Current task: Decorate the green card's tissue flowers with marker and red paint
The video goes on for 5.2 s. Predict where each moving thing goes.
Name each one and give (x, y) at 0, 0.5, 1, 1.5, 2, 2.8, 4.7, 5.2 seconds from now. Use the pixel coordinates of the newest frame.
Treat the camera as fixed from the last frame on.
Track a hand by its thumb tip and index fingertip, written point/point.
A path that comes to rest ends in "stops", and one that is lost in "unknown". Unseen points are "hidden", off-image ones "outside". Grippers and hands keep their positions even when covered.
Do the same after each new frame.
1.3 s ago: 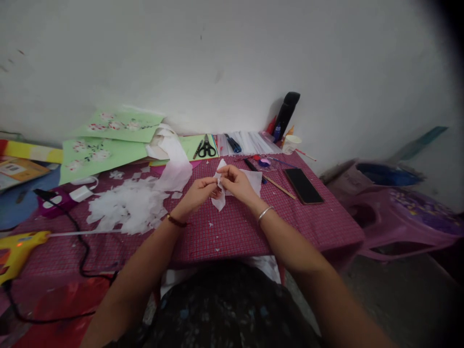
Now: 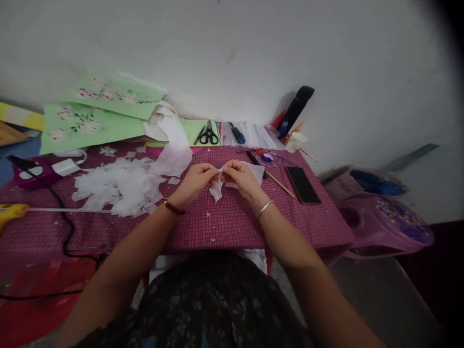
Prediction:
white tissue square with a tear: (217, 189) (219, 187) (219, 189) (219, 188) (219, 189) (217, 190) hidden (206, 167)
white tissue square: hidden hidden hidden hidden hidden hidden (265, 152) (230, 160)
right hand: (221, 168)/(224, 171) (221, 171)/(223, 175) (221, 174)/(221, 174) (222, 175)/(220, 174) (223, 174)/(220, 173) (221, 175)/(219, 173) (283, 136)/(279, 135) (217, 159)/(217, 159)

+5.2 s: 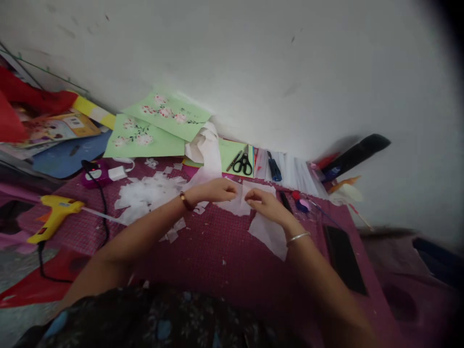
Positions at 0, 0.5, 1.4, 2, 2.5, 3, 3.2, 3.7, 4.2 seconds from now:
white tissue square: (268, 234) (268, 234) (268, 234) (265, 230) (260, 198) (256, 207) stops
left hand: (233, 196)/(232, 194) (206, 179)/(208, 174) (216, 166)/(212, 154) (202, 242)/(206, 242) (204, 262)/(210, 255) (233, 210)/(232, 214) (227, 202)/(225, 206) (227, 193)/(225, 198) (229, 195)/(228, 199)
right hand: (248, 201)/(247, 200) (215, 161)/(217, 160) (261, 189)/(258, 185) (274, 232)/(274, 232) (254, 211)/(251, 203) (226, 217)/(221, 209) (219, 223)/(215, 221) (217, 223)/(212, 224) (217, 225)/(211, 226)

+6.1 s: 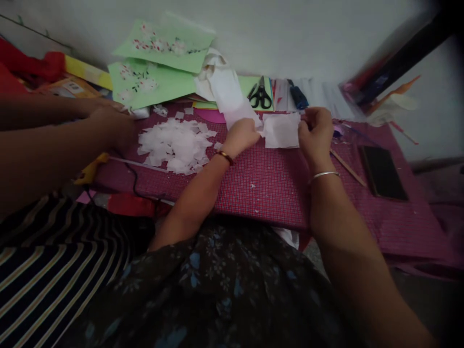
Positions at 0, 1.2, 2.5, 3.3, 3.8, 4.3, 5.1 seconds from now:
white tissue square with a tear: (260, 129) (248, 177) (257, 163) (248, 168) (249, 167) (249, 170) (247, 173)
black-handled scissors: (260, 95) (260, 95) (260, 95) (260, 95) (268, 92) (278, 120) (300, 181)
left hand: (252, 133)/(254, 135) (227, 191)/(231, 186) (258, 172)/(259, 163) (242, 167)/(246, 164) (241, 168)/(248, 165) (245, 184)/(247, 165) (242, 247)/(235, 255)
right hand: (299, 125)/(298, 115) (266, 184)/(259, 179) (288, 192)/(278, 172) (270, 92)/(268, 90) (265, 85)/(265, 95) unknown

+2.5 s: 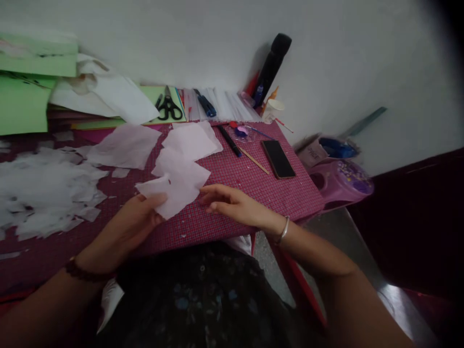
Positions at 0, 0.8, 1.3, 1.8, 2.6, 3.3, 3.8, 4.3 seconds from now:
white tissue square with a tear: (175, 183) (166, 190) (165, 190) (167, 194) stops
black-handled scissors: (168, 105) (168, 105) (170, 101) (188, 130) (222, 186) (235, 187) (231, 189) (226, 190)
left hand: (173, 195)/(174, 183) (150, 196)/(162, 187) (147, 199)/(160, 190) (161, 214)/(159, 191) (180, 290)/(175, 302) (176, 234)/(170, 214) (202, 289)/(212, 272) (187, 260)/(192, 244)
right hand: (205, 208)/(193, 189) (172, 103)/(171, 100) (165, 95)/(170, 105) unknown

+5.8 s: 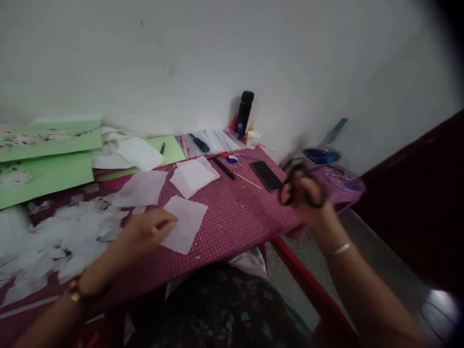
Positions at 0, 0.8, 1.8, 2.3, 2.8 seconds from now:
white tissue square with a tear: (183, 222) (183, 222) (169, 205) (180, 205) (180, 206)
black-handled scissors: hidden (235, 200) (246, 200) stops
left hand: (169, 213)/(173, 219) (177, 197)/(171, 201) (160, 189)/(155, 185) (168, 189)/(166, 193) (166, 188)/(165, 193)

